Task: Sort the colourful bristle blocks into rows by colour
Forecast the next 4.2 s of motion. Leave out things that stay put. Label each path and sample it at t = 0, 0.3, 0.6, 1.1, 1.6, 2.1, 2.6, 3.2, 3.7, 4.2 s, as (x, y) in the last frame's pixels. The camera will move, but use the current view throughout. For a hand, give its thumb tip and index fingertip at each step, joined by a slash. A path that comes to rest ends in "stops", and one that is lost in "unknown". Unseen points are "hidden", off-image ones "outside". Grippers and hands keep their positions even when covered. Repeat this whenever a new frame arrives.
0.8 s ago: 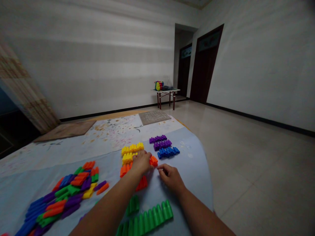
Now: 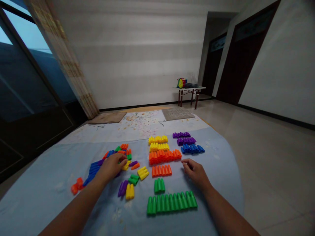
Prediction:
yellow three-peg block: (127, 165) (126, 165) (127, 163) (116, 185) (116, 184) (128, 161) (151, 141) (159, 142) (158, 143) (154, 146)
left hand: (127, 160)/(128, 161) (125, 170)/(130, 161) (126, 168)/(131, 159) (102, 195)/(107, 183) (116, 190)/(114, 183) (130, 168)/(125, 159) (149, 146)/(148, 139) (160, 146)/(159, 140) (160, 143)/(157, 138) (121, 153)/(122, 154)

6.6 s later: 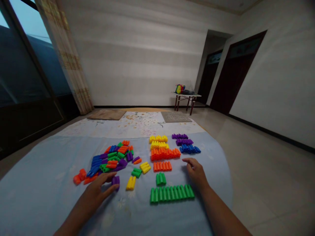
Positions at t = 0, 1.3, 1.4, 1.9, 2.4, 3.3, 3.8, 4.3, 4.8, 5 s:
purple block: (116, 182) (124, 170) (135, 155) (172, 132) (174, 133) stops
orange three-peg block: hidden hidden hidden hidden hidden (124, 149) (125, 154) (131, 153) (126, 176) (127, 173)
left hand: (119, 184)/(118, 174) (121, 176)/(122, 165) (136, 161)/(134, 153) (171, 135)/(170, 130) (175, 135)/(172, 132) (125, 147)/(124, 148) (123, 155)/(125, 149) (130, 155)/(128, 153) (119, 171)/(120, 168) (131, 172)/(124, 174)

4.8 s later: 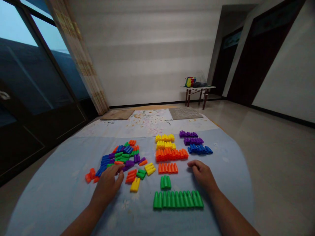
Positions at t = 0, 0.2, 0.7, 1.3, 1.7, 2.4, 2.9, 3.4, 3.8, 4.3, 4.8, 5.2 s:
orange three-peg block: (131, 176) (132, 174) (130, 176) (151, 167) (163, 165) stops
orange block: (91, 175) (91, 175) (91, 175) (91, 175) (91, 175) (91, 175) (92, 172) (92, 167) (135, 163) (142, 169) (143, 166) (163, 148)
left hand: (124, 172)/(125, 168) (135, 173)/(129, 174) (131, 179)/(128, 179) (150, 173)/(148, 163) (162, 170)/(162, 161) (153, 168)/(152, 162) (92, 176)/(96, 166) (93, 169)/(89, 167) (136, 166)/(135, 163) (136, 174)/(143, 162) (140, 171)/(146, 163) (162, 153)/(160, 146)

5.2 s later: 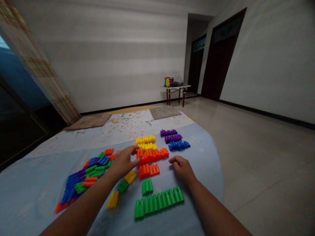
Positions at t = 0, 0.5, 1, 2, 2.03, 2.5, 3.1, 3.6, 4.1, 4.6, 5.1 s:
orange block: (140, 153) (156, 149) (155, 151) (156, 152) (156, 152) (156, 151) (157, 151) (156, 151) (156, 151) (150, 154) (150, 154)
left hand: (140, 158)/(139, 151) (157, 152)/(155, 144) (158, 154)/(155, 147) (154, 158)/(157, 150) (154, 158)/(157, 150) (158, 157)/(157, 150) (158, 157)/(158, 149) (158, 157)/(157, 148) (159, 157)/(157, 146) (150, 146)/(147, 140) (77, 174)/(79, 171)

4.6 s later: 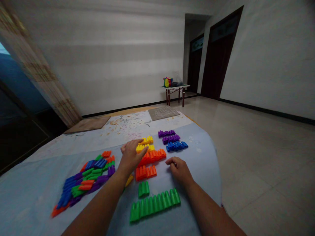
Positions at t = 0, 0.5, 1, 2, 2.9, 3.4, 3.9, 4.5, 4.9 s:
orange two-peg block: (87, 186) (87, 186) (89, 187) (100, 206) (102, 204) (140, 173) (147, 170) (150, 172) (150, 172)
left hand: (146, 148)/(143, 142) (72, 178)/(75, 175) (87, 192)/(90, 184) (98, 209)/(106, 193) (100, 212)/(103, 199) (141, 179)/(138, 168) (150, 175)/(149, 165) (109, 182)/(111, 180) (91, 199)/(96, 198)

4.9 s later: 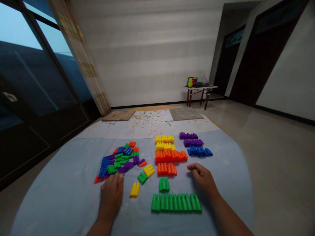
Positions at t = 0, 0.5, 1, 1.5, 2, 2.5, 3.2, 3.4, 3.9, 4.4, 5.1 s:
yellow three-peg block: (149, 171) (149, 171) (149, 171) (149, 171) (149, 171) (149, 171) (149, 171) (149, 171) (150, 172) (131, 170) (140, 178)
green two-peg block: (142, 178) (142, 178) (142, 178) (142, 178) (142, 178) (142, 178) (142, 178) (142, 178) (146, 178) (125, 178) hidden
left hand: (122, 177)/(124, 177) (125, 181)/(125, 177) (125, 184)/(127, 179) (126, 183)/(128, 178) (125, 182)/(128, 179) (124, 179)/(127, 179) (124, 179)/(126, 180) (125, 176)/(127, 177) (148, 176)/(148, 168) (130, 174)/(128, 167) (134, 185)/(139, 171)

